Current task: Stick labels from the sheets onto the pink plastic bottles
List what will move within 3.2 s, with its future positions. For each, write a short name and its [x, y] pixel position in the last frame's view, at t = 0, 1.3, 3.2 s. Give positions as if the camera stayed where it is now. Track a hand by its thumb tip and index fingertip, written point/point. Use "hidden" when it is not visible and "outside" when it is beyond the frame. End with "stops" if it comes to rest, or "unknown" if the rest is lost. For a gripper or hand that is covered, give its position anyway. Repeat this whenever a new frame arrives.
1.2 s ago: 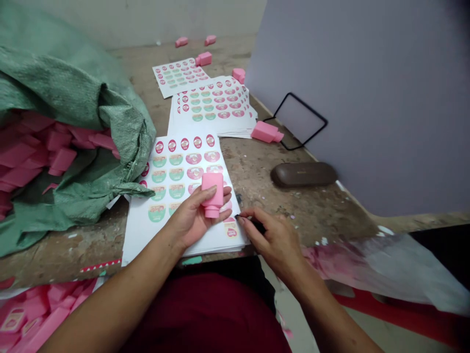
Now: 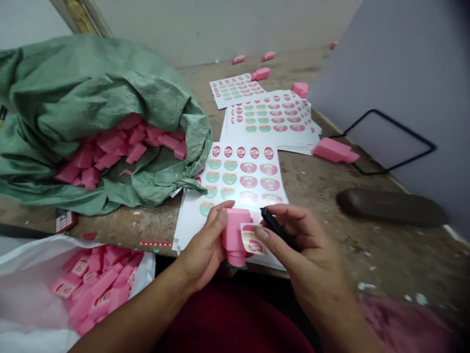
black craft knife: [276, 228] [262, 222] [254, 257]
pink and cream label: [252, 240] [241, 232] hidden
right hand: [257, 227]/[267, 214] [246, 218]/[255, 207] [249, 255]/[242, 246]

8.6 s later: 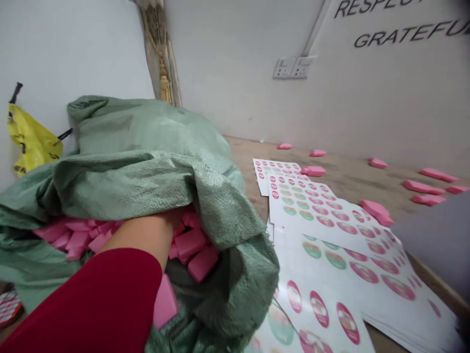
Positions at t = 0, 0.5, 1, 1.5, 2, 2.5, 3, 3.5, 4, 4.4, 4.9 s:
pink plastic bottle: hidden hidden hidden outside [184, 328] outside outside outside outside outside outside
white sticker sheet: [308, 322] [308, 322] outside outside outside outside outside outside outside outside outside

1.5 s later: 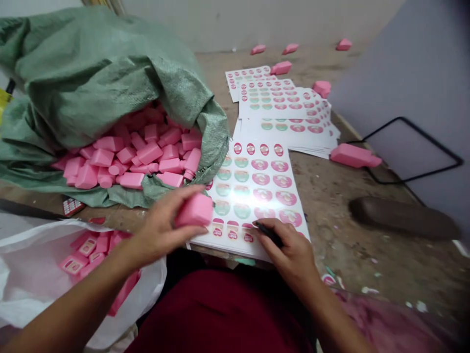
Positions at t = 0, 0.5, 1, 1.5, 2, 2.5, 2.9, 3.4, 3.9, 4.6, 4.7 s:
pink plastic bottle: [195, 211] [187, 176] [189, 212] [192, 219] [181, 218] [180, 219] [184, 222] [180, 219] [206, 180] stops
black craft knife: [268, 233] [264, 235] [268, 233] [281, 232] [343, 224] [324, 227] [311, 229] [324, 228] [237, 206] [231, 205] [230, 205]
white sticker sheet: [253, 194] [249, 195] [250, 193] [261, 197] [264, 198] [257, 196] [251, 195] [258, 196] stops
left hand: [200, 212]/[197, 177] [193, 182]/[190, 165] [197, 212]/[186, 197] [197, 208]/[194, 203] [184, 208]/[180, 198] [186, 208]/[185, 200] [191, 210]/[189, 202] [188, 209]/[186, 201] [218, 173]/[216, 167] [216, 169]/[216, 166] [216, 170]/[216, 166]
right hand: [259, 229]/[254, 225] [258, 230]/[251, 226] [258, 230]/[252, 224] [268, 229]/[265, 223] [314, 218]/[312, 215] unknown

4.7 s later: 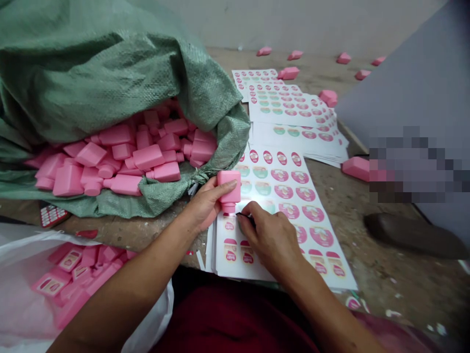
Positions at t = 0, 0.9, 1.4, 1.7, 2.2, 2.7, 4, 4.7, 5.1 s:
pink plastic bottle: [229, 190] [227, 188] [233, 197] [252, 235] [256, 243] [256, 244] hidden hidden hidden
pink plastic bottle: [166, 173] [166, 173] [166, 173] [166, 173] [166, 173] [166, 173] [163, 173] [230, 217] [234, 214]
black craft knife: [248, 220] [251, 222] [288, 236] [302, 238] [298, 240] [293, 239] hidden [275, 256] [274, 254]
pink and cream label: [230, 223] [230, 223] [257, 237] [271, 241] [272, 246] [266, 244] hidden hidden hidden
left hand: [238, 182]/[237, 176] [232, 178]/[235, 176] [246, 188]/[240, 180] [254, 207]/[249, 202] [236, 204]/[254, 208] [264, 222]/[252, 211] [150, 190]/[157, 180] [252, 216]/[240, 201] [243, 208]/[242, 201]
right hand: [244, 215]/[244, 219] [240, 220]/[238, 216] [260, 236]/[263, 235] [275, 234]/[283, 223] [275, 237]/[282, 228] [272, 233]/[274, 225] unknown

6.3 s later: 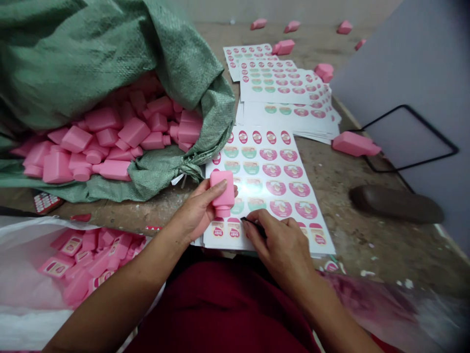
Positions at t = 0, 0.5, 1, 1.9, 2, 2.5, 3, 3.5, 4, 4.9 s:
pink plastic bottle: [222, 192] [220, 192] [239, 208] [252, 221] [253, 221] [252, 221] [249, 232] [102, 265] hidden hidden
black craft knife: [256, 227] [270, 222] [292, 216] [283, 210] [282, 210] [275, 209] [281, 202] [259, 217] [240, 223] [242, 222]
pink and cream label: [234, 228] [245, 224] [263, 217] [256, 219] [256, 219] [251, 216] [242, 222] [108, 250] hidden hidden
left hand: [226, 183]/[228, 179] [220, 179]/[225, 178] [245, 192]/[235, 185] [227, 189]/[243, 189] [228, 189]/[243, 189] [252, 202]/[241, 192] [262, 228]/[238, 204] [115, 223]/[122, 220] [219, 231]/[226, 207] [218, 233]/[224, 201]
right hand: [249, 221]/[247, 223] [243, 258]/[229, 236] [265, 212]/[270, 214] [260, 206]/[274, 202] [259, 206]/[273, 201] [257, 206]/[265, 201] [261, 197]/[265, 192] [246, 215]/[243, 214] [235, 219]/[230, 220] [232, 220]/[231, 220]

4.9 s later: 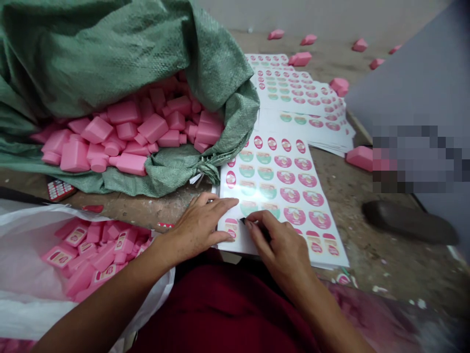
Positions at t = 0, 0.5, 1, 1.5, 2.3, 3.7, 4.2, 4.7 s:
pink plastic bottle: hidden hidden hidden hidden [261, 234] [259, 244] [146, 260] hidden
black craft knife: [257, 227] [249, 256] [274, 251] [309, 244] [308, 228] [296, 221] [300, 226] hidden
pink and cream label: [231, 228] [231, 232] [250, 239] [276, 249] [274, 235] [257, 237] hidden hidden
left hand: [233, 235]/[240, 203] [233, 246]/[235, 197] [227, 255]/[239, 210] [159, 132]/[155, 118] [249, 203]/[253, 202] [286, 252]/[253, 215] [164, 252]/[168, 232] [172, 145]/[173, 135]
right hand: [248, 223]/[245, 223] [241, 247]/[233, 225] unknown

